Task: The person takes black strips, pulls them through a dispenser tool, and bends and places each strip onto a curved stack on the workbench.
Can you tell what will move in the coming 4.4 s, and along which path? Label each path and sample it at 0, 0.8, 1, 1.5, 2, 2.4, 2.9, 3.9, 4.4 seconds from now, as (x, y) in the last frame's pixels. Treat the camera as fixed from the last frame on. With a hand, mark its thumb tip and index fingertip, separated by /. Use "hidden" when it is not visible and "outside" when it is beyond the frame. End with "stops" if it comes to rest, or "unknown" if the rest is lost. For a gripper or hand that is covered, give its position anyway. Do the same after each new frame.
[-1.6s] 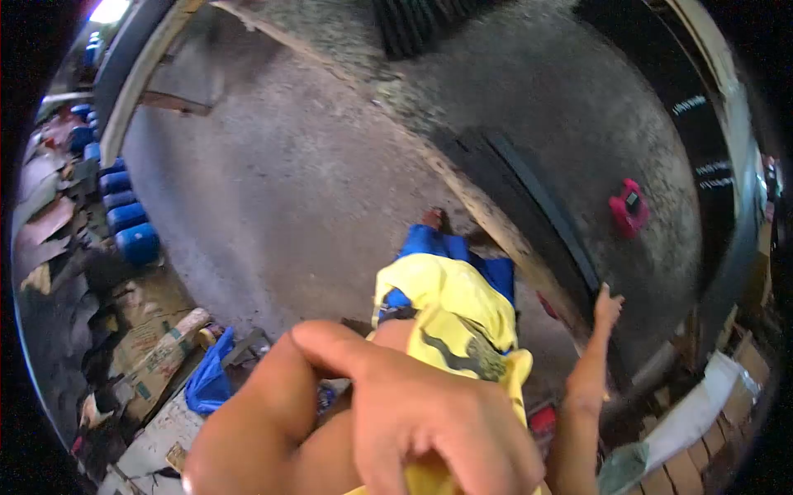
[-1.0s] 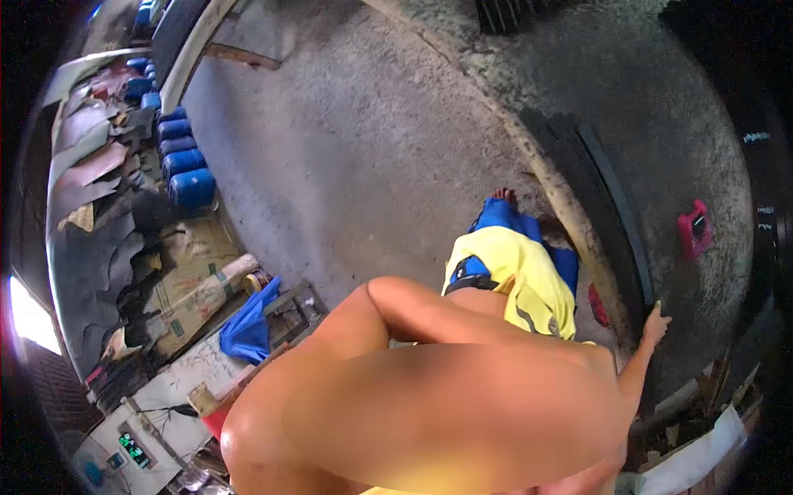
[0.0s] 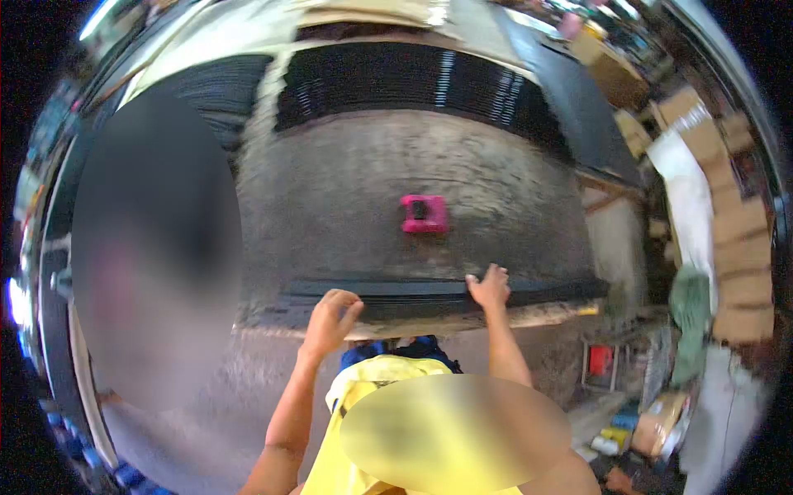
long black strip: (446, 287) (495, 289) (507, 262) (538, 260) (528, 234) (525, 238) (507, 233) (491, 228) (470, 223)
left hand: (359, 307)/(355, 301) (396, 288)/(388, 278) (379, 276)/(356, 274) (464, 254)/(453, 255) (446, 201)/(440, 196) (444, 209)/(441, 204) (354, 208)/(359, 205) (356, 209)/(360, 201) (363, 213)/(367, 205)
right hand: (470, 278)/(496, 266) (485, 282)/(487, 273) (553, 245)/(553, 250) (620, 225)/(624, 225) (472, 212)/(463, 195) (470, 215)/(462, 200) (441, 216)/(432, 197) stops

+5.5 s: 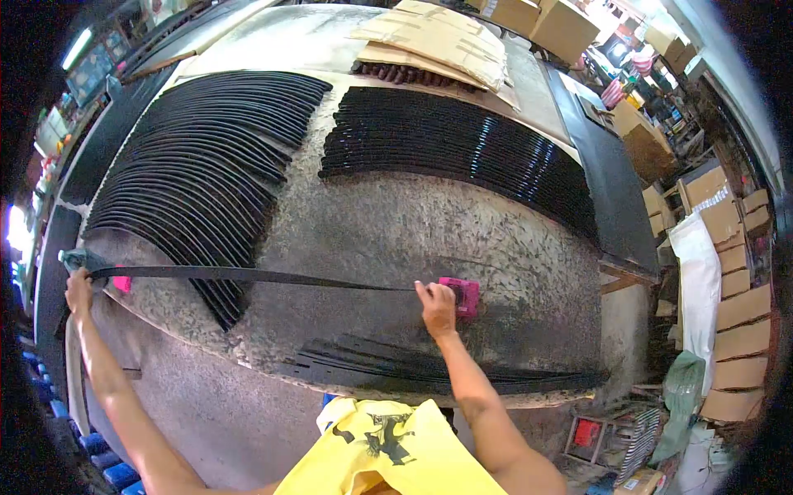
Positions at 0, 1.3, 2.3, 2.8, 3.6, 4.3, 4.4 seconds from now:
long black strip: (242, 275) hidden (512, 299) (409, 291) (227, 290) (523, 245) (520, 246)

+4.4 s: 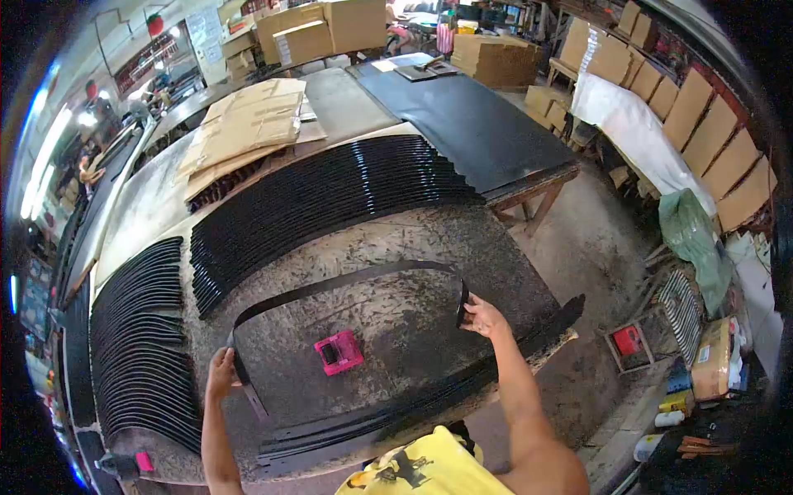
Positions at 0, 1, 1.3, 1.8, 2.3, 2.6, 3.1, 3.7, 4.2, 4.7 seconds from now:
long black strip: (344, 278) (333, 277) (319, 263) (330, 227) (364, 214) (376, 210) (384, 206) (396, 202) stops
left hand: (229, 349)/(236, 353) (277, 344)/(268, 334) (314, 298)/(305, 284) (319, 264)/(310, 252) stops
right hand: (464, 304)/(461, 293) (401, 290)/(405, 281) (372, 284)/(371, 266) (375, 242)/(380, 229) (422, 229)/(431, 218) (432, 224)/(440, 214) (444, 220)/(452, 212) (482, 208)/(498, 200) (479, 211)/(495, 203) (489, 205)/(501, 197)

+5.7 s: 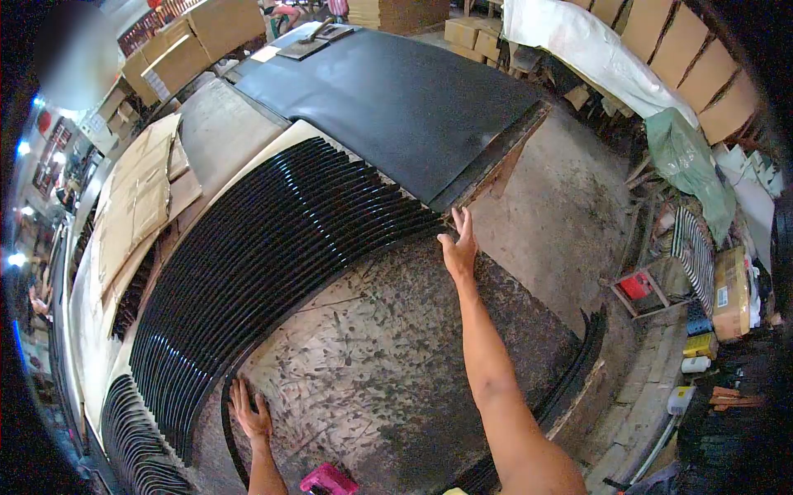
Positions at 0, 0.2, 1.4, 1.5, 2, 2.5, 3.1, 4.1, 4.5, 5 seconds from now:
long black strip: (306, 299) (306, 300) (277, 328) (274, 325) (263, 333) (264, 329) (261, 306) stops
long black strip: hidden hidden hidden hidden hidden hidden hidden outside (445, 492) (439, 467)
left hand: (257, 395)/(241, 380) (257, 395)/(241, 380) (245, 453)/(227, 445) (236, 445)/(218, 438) (216, 453)/(201, 446) (205, 466)/(193, 465) outside outside outside outside
right hand: (441, 232)/(464, 206) (434, 240)/(460, 217) (244, 425)/(230, 410) (239, 423)/(226, 406) (234, 418)/(222, 394) (234, 418)/(222, 394) (379, 450)/(371, 428) outside (480, 469)/(462, 467) outside/(335, 493)

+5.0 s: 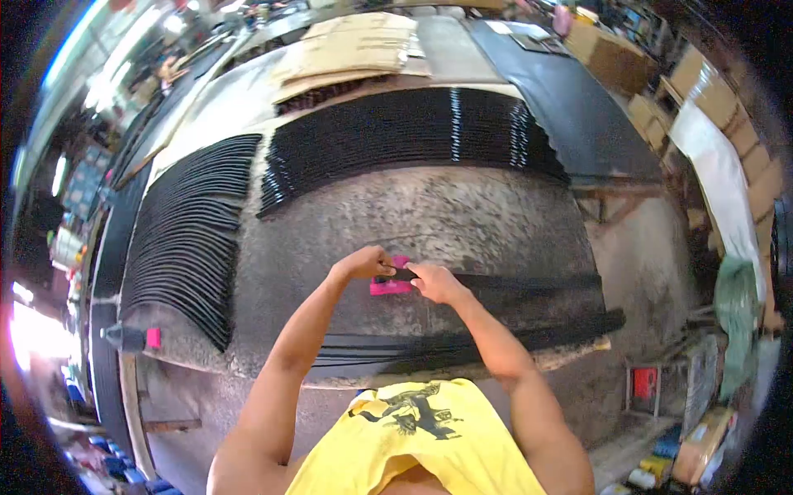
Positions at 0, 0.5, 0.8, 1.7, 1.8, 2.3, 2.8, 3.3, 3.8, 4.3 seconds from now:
long black strip: (502, 282) (488, 275) (475, 278) (431, 272) (383, 272) (263, 289) (207, 303) (361, 229) (481, 228) (561, 229)
left hand: (394, 275)/(389, 271) (392, 272)/(395, 265) (373, 276)/(378, 273) (308, 285)/(313, 278) (272, 290)/(275, 283) (174, 306)/(174, 303) (110, 332)/(108, 330) (232, 303)/(231, 299) unknown
right hand: (416, 281)/(411, 264) (415, 272)/(401, 258) (401, 278)/(388, 262) (399, 280)/(382, 263) (398, 279)/(382, 264) (400, 279)/(382, 264) (346, 283)/(331, 272) (690, 142)/(686, 131) unknown

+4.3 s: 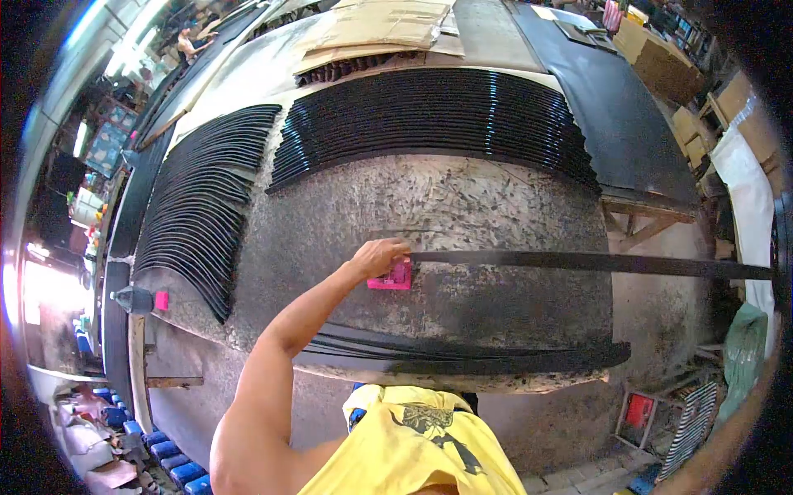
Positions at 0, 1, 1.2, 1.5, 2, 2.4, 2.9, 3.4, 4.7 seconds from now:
long black strip: (576, 261) (387, 265) (338, 270) (273, 274) (199, 289) (293, 256) (420, 196) (427, 199) (455, 155)
left hand: (405, 262)/(405, 254) (251, 281)/(251, 279) (224, 285)/(224, 282) (180, 290)/(181, 288) (108, 304)/(108, 304) (148, 289)/(151, 286) (295, 231)/(300, 233) (288, 243)/(296, 247) (403, 180)/(403, 163)

